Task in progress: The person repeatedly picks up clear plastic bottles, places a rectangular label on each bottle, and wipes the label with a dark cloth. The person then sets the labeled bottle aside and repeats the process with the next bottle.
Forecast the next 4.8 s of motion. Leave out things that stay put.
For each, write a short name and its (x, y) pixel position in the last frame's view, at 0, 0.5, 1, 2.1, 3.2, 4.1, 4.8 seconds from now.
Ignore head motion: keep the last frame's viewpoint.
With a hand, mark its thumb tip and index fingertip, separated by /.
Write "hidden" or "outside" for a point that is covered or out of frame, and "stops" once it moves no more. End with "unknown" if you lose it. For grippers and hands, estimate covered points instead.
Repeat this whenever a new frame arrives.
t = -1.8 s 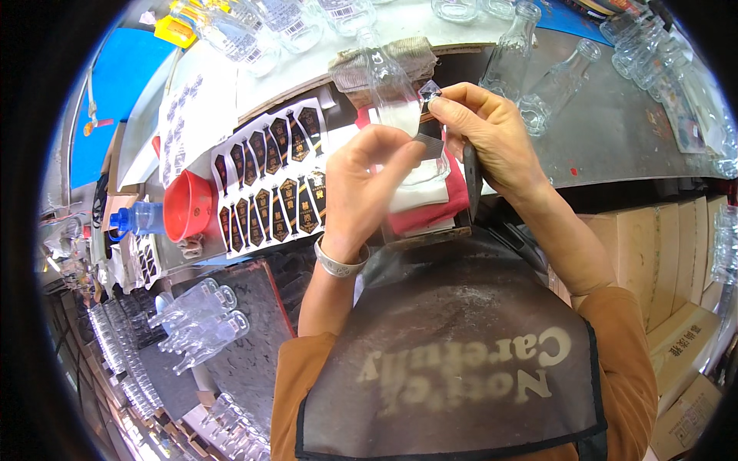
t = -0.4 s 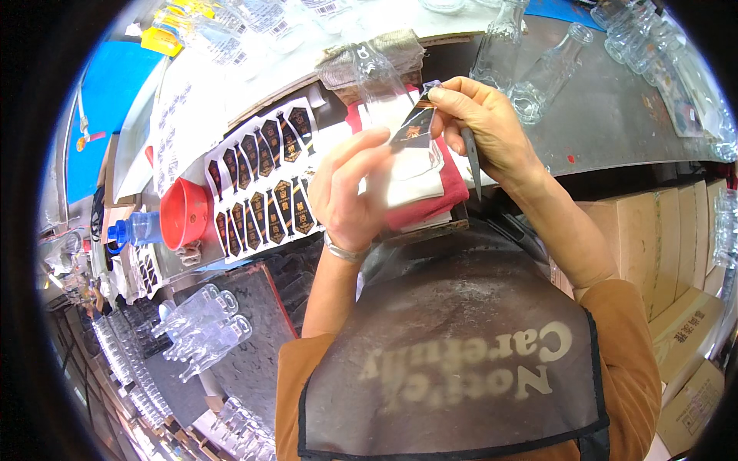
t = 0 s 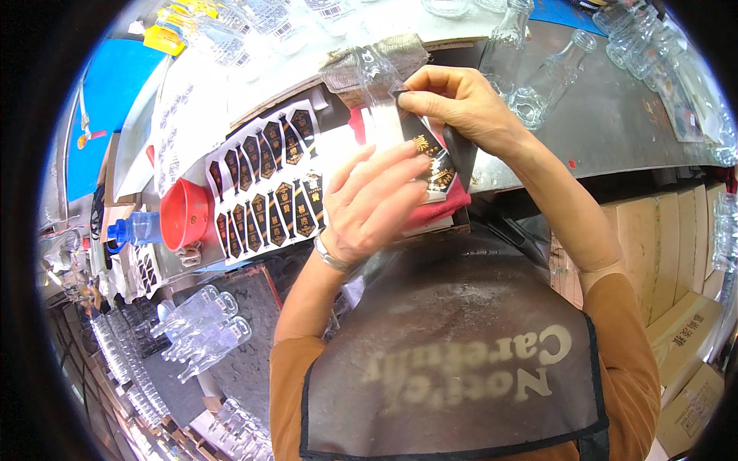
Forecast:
black tie-shaped label: (427, 144) (407, 130) (403, 130) (396, 124) (401, 124) stops
dark wiping pad: (461, 156) (440, 131) (461, 184) (471, 204) (469, 195) (465, 129) (388, 37)
left hand: (417, 189)/(416, 184) (408, 183)/(400, 168) (397, 127)/(387, 80) (392, 149)/(364, 110) (399, 129)/(384, 83) (401, 128)/(383, 83) (404, 129)/(349, 74)
right hand: (402, 101)/(399, 104) (391, 84)/(391, 64) (411, 135)/(414, 94) (419, 146)/(417, 123) (416, 142)/(418, 116) (469, 98)/(459, 94) (390, 31)/(376, 15)

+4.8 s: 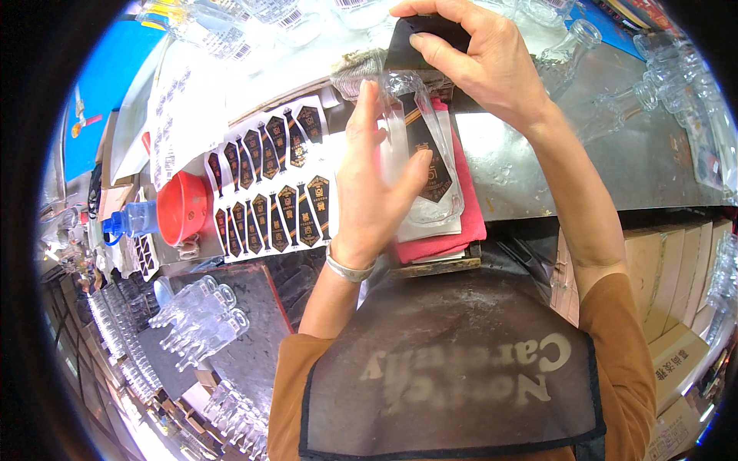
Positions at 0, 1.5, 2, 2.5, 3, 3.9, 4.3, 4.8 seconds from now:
dark wiping pad: (417, 44) (431, 253) (453, 225) (441, 42) (468, 171) (473, 149) (495, 165) (494, 165)
left hand: (424, 153)/(365, 83) (437, 225)/(369, 140) (421, 223)/(377, 146) (427, 232)/(380, 140) (385, 92)/(406, 109) (368, 84)/(411, 103) (383, 74)/(405, 99) (404, 156)/(382, 120)
right hand: (422, 38)/(405, 14) (452, 250)/(429, 243) (474, 219)/(453, 203) (464, 39)/(452, 9) (409, 99)/(420, 103) (392, 79)/(426, 115) (439, 86)/(436, 119) (521, 108)/(483, 127)

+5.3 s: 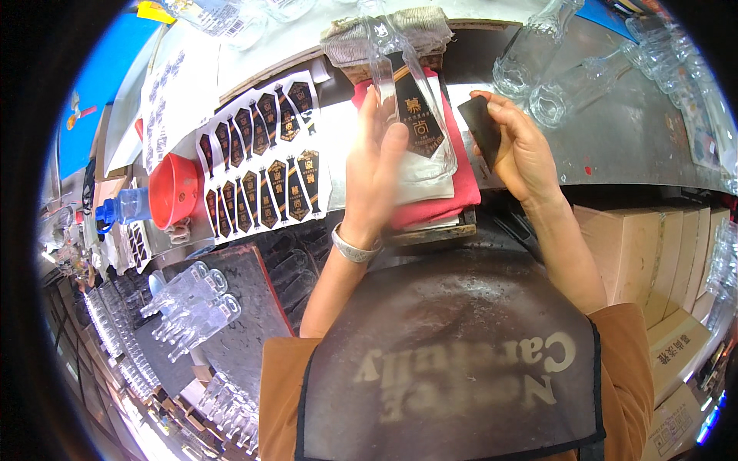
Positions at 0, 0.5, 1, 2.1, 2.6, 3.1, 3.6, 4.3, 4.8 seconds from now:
dark wiping pad: (481, 129) (393, 18) (469, 62) (486, 217) (517, 207) (512, 201) (468, 208) (475, 187) (479, 171)
transparent barcode label: hidden hidden hidden hidden hidden (165, 138) (252, 90) (409, 107) (411, 109)
left hand: (402, 124)/(371, 88) (372, 122)/(361, 91) (430, 188)/(366, 106) (412, 181)/(379, 118) (208, 138)/(171, 144) (178, 150)/(163, 142) (234, 94)/(241, 88) (405, 128)/(396, 76) (388, 119)/(387, 75)
right hand: (495, 99)/(471, 92) (394, 12)/outside (456, 68)/(440, 49) (451, 168)/(452, 129) (494, 145)/(492, 123) (490, 137)/(488, 117) (442, 179)/(444, 125) (440, 181)/(441, 126) (441, 99)/(432, 90)

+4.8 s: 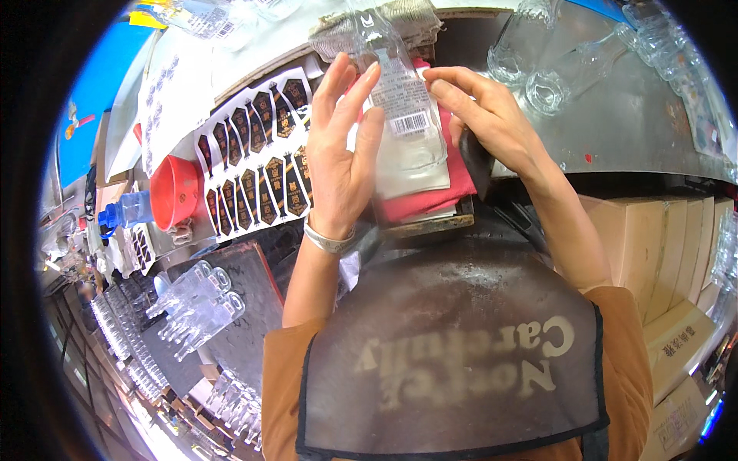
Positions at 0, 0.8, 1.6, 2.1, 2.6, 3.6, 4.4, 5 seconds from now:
dark wiping pad: (475, 161) (465, 169) (464, 170) (462, 168) (477, 93) hidden (443, 31) (388, 103)
transparent barcode label: (402, 101) (400, 105) (400, 105) (398, 100) (402, 106) (411, 96) (386, 105) hidden
left hand: (380, 112)/(376, 68) (398, 125)/(381, 75) (401, 131)/(389, 77) (402, 130)/(388, 76) (403, 131)/(386, 75) (433, 178)/(340, 111) (399, 177)/(361, 116) (419, 175)/(340, 112)
right hand: (433, 90)/(425, 82) (412, 112)/(418, 84) (412, 115)/(417, 85) (411, 114)/(415, 86) (488, 58)/(466, 58) (401, 191)/(385, 181) (456, 32)/(452, 17) (414, 95)/(399, 78)

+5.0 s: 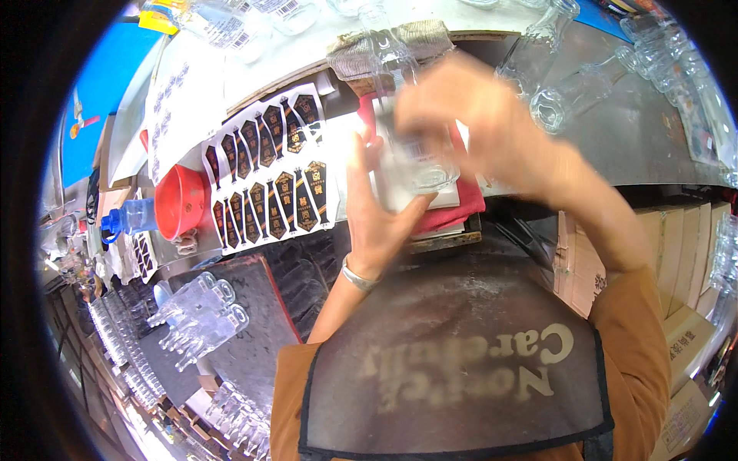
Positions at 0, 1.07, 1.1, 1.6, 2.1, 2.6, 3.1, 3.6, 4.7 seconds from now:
clear bottle: (399, 115) (272, 114) (240, 110) (228, 36) (237, 40) stops
dark wiping pad: (404, 124) (522, 220) (525, 222) (617, 203) (611, 151) (482, 208) (477, 222) (476, 227) (514, 202)
transparent barcode label: hidden (274, 110) (243, 107) (239, 42) (246, 38) stops
clear bottle: (577, 92) (577, 92) (577, 92) (577, 92) (585, 104) (405, 112) (408, 112) stops
black tie-shaped label: (304, 203) (304, 203) (304, 203) (304, 203) (304, 203) (304, 203) (304, 203) (304, 203) (290, 163)
left hand: (428, 193)/(353, 130) (194, 86)/(206, 61) (176, 75)/(188, 53) outside (335, 85)/(258, 30) (401, 126)/(377, 95) (403, 161)/(372, 116) (411, 167)/(375, 121) (272, 174)/(284, 170)
right hand: (428, 117)/(415, 101) (483, 154)/(461, 114) (486, 154)/(466, 115) (627, 130)/(613, 102) (601, 75)/(605, 52) (441, 139)/(444, 86) (444, 162)/(441, 123) (448, 170)/(445, 125) (501, 138)/(486, 122)

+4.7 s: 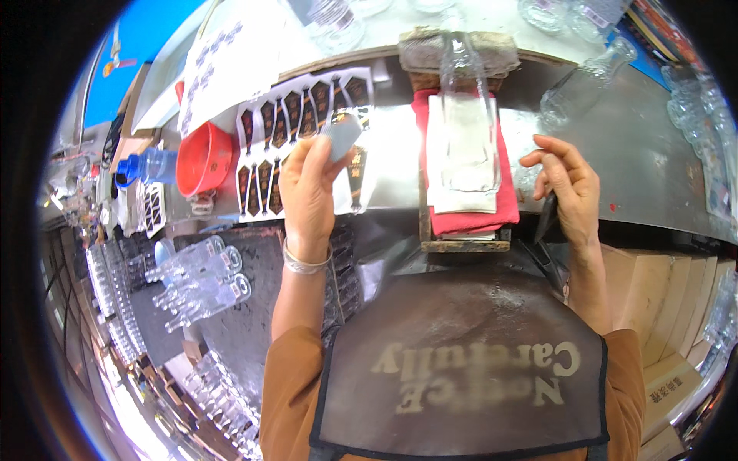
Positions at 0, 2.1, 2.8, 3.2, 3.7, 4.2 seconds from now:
dark wiping pad: (547, 219) (516, 212) (518, 213) (517, 213) (514, 186) (519, 168)
black tie-shaped label: (339, 138) (472, 125) (473, 126) (473, 126) (477, 132) (480, 132)
left hand: (321, 144)/(333, 143) (458, 153)/(437, 108) (462, 156)/(438, 108) (463, 155)/(439, 109) (466, 121)/(454, 68) (469, 124)/(452, 69)
right hand: (546, 157)/(534, 140) (487, 153)/(488, 118) (489, 153)/(488, 119) (489, 152)/(486, 118) (482, 123)/(482, 101) (487, 97)/(480, 88)

